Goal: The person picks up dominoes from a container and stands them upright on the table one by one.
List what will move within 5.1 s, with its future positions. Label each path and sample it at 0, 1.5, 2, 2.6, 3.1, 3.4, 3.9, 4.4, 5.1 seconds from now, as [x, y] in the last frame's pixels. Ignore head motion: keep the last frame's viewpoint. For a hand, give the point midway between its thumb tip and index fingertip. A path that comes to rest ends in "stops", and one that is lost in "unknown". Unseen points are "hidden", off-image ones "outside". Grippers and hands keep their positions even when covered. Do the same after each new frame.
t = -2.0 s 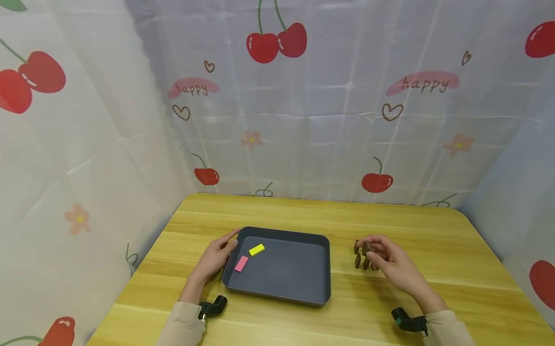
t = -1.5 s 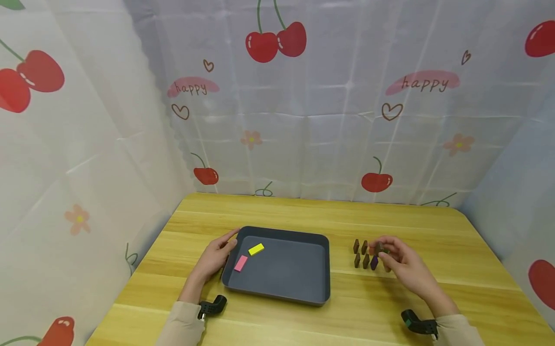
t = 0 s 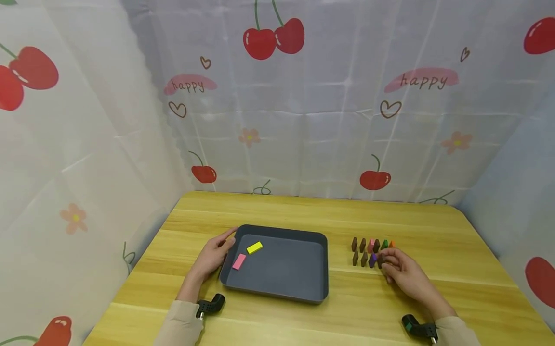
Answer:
right hand: [383, 259] [380, 257] [383, 251] [358, 240] [337, 238] [327, 237] [310, 232] [295, 230] [275, 233]

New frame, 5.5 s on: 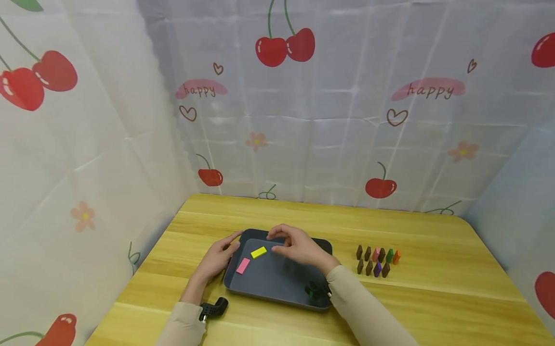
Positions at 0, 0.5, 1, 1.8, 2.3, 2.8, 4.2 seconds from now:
yellow domino: [258, 253] [258, 253] [258, 253] [258, 254] [260, 255] [259, 253] [265, 241]
right hand: [272, 243] [262, 249] [257, 252] [258, 254] [261, 256] [261, 254] [265, 242]

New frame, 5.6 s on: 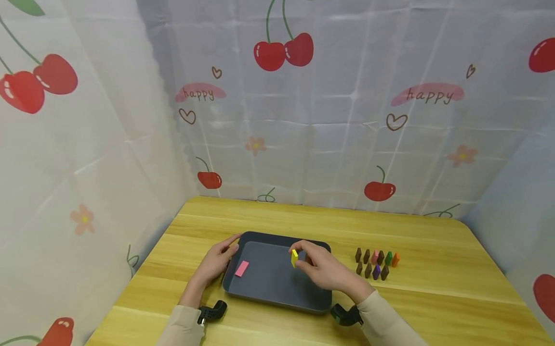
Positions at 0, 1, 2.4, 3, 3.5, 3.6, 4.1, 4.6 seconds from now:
yellow domino: [294, 258] [326, 266] [392, 258] [394, 270] stops
right hand: [294, 259] [325, 268] [390, 255] [395, 268] stops

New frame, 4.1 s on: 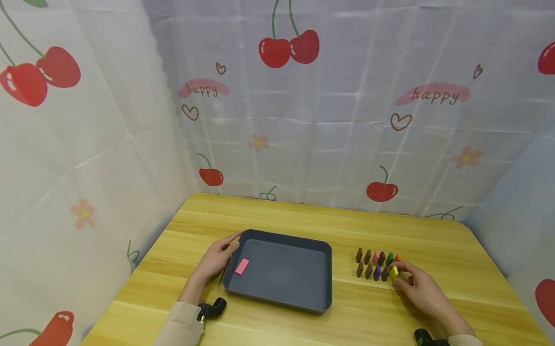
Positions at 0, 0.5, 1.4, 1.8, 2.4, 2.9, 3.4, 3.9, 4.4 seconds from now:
right hand: [394, 272] [395, 270] [372, 258] [343, 254] [316, 246] [302, 246] [286, 248] [266, 253] [254, 257]

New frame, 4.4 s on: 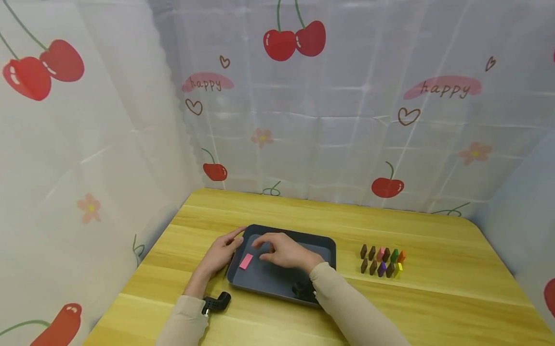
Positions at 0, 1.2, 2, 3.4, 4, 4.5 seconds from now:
pink domino: [245, 261] [252, 262] [250, 259] [274, 250] [314, 254] [337, 259]
right hand: [258, 253] [248, 263] [249, 260] [274, 252] [312, 258] [336, 259]

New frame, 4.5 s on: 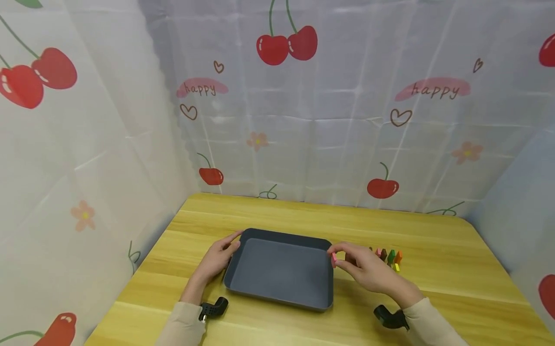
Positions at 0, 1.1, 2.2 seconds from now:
pink domino: [334, 259] [381, 254] [404, 266]
right hand: [333, 260] [380, 250] [403, 260]

